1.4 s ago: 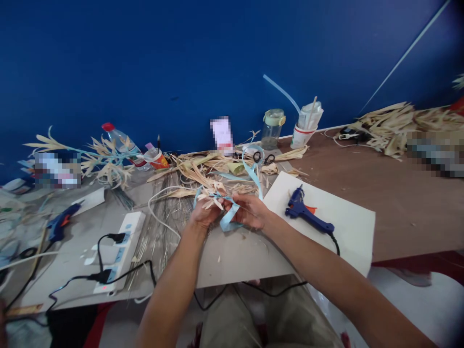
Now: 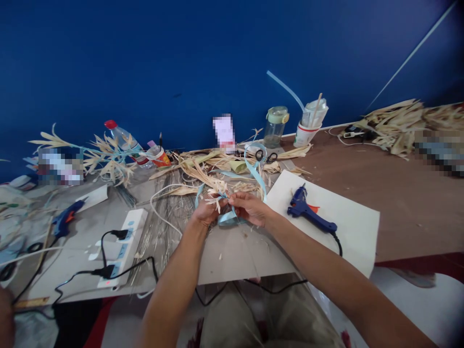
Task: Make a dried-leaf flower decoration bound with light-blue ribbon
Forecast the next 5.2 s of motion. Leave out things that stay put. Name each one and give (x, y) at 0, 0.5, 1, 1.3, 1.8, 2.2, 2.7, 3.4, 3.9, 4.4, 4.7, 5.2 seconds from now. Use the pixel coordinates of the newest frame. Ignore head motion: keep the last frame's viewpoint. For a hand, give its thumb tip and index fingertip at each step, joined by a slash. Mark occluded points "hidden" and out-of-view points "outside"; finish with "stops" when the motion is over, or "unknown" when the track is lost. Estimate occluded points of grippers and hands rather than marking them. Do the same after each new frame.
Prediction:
dried-leaf flower sprig on a wire stem: (217, 198) (221, 199) (217, 196) (216, 196) (220, 195) (226, 190) stops
left hand: (230, 202)/(227, 198) (234, 207)/(229, 204) (230, 203)/(227, 196) (231, 202)/(226, 199) (233, 203)/(230, 197) (236, 197)/(231, 193) (235, 194)/(232, 194) (237, 196)/(229, 193) (236, 196)/(227, 193) (230, 192)/(220, 189) (228, 191)/(218, 188) (231, 192)/(223, 191)
right hand: (227, 200)/(233, 203) (230, 206)/(233, 205) (232, 196)/(235, 200) (231, 198)/(237, 202) (230, 201)/(239, 201) (230, 194)/(236, 196) (232, 190)/(239, 196) (231, 194)/(238, 196) (233, 191)/(236, 187) (234, 189)/(236, 187) (232, 190)/(234, 188) (234, 193)/(235, 186)

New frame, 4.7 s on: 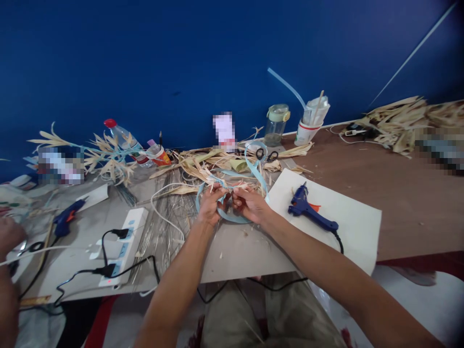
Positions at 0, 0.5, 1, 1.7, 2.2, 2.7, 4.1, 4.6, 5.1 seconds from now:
dried-leaf flower sprig on a wire stem: (225, 186) (227, 186) (227, 187) (229, 189) (231, 191) stops
left hand: (228, 189)/(219, 187) (231, 191)/(224, 190) (231, 191)/(224, 190) (233, 191)/(227, 191) (235, 194)/(231, 194) (241, 197)/(236, 194) stops

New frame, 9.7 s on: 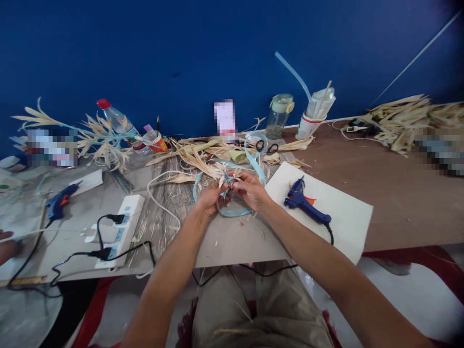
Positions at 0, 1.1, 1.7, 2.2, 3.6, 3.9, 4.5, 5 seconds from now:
dried-leaf flower sprig on a wire stem: (225, 180) (220, 171) (169, 148) (233, 177) (237, 180) (236, 177) (232, 175) (224, 171)
light-blue ribbon: (233, 213) (231, 206) (219, 195) (236, 196) (197, 194) (197, 194) (197, 194) (226, 195)
left hand: (234, 184)/(230, 186) (221, 175)/(217, 178) (179, 165)/(174, 165) (234, 184)/(232, 185) (235, 186)/(234, 188) (233, 183)/(230, 184) (229, 178)/(225, 180) (222, 175)/(219, 175)
right hand: (233, 185)/(231, 176) (240, 178)/(238, 172) (251, 172)/(250, 163) (237, 184)/(238, 177) (241, 182)/(243, 181) (239, 178)/(243, 181) (233, 181)/(237, 179) (234, 181)/(236, 176)

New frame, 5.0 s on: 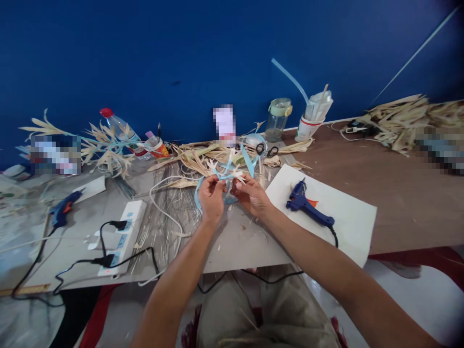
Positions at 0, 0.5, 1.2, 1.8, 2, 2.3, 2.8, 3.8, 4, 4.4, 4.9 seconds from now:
dried-leaf flower sprig on a wire stem: (225, 175) (179, 167) (202, 177) (218, 180) (219, 180) (221, 179) (222, 180) (222, 179) (222, 179) (221, 179) (216, 179)
light-blue ribbon: (228, 199) (216, 196) (223, 202) (226, 199) (226, 199) (226, 200) (227, 207) stops
left hand: (223, 179)/(220, 179) (184, 168)/(184, 174) (212, 175)/(207, 179) (226, 179)/(222, 183) (228, 179)/(225, 181) (233, 184)/(230, 182) (234, 186)/(228, 187) (232, 185)/(226, 186) (235, 186)/(227, 187) (233, 183)/(224, 188) (230, 182)/(223, 188)
right hand: (235, 185)/(237, 179) (241, 181)/(240, 180) (241, 177)/(235, 180) (227, 189)/(230, 194) (228, 189)/(232, 192) (230, 186)/(234, 189) (229, 185)/(233, 190) (230, 189)/(235, 191) stops

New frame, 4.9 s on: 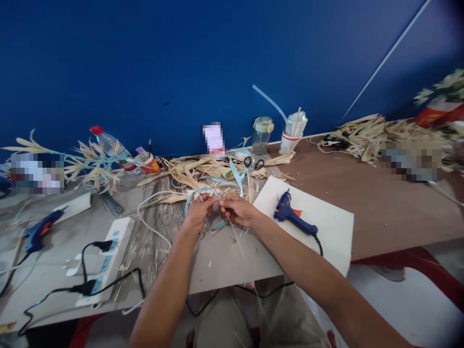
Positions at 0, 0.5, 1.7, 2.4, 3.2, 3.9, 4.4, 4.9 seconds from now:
dried-leaf flower sprig on a wire stem: (207, 193) (204, 193) (224, 199) (228, 198) (207, 191) (207, 192) (203, 191) (202, 192)
left hand: (221, 197)/(215, 202) (219, 197)/(212, 202) (227, 211)/(225, 213) (229, 210)/(227, 212) (217, 196)/(212, 198) (216, 194)/(211, 200) (216, 196)/(209, 200) (216, 199)/(209, 200)
right hand: (219, 203)/(223, 206) (237, 186)/(237, 183) (231, 200)/(230, 190) (235, 188)/(239, 191) (230, 190)/(229, 191) (215, 206)/(217, 207) (214, 207)/(218, 210) (252, 184)/(248, 181)

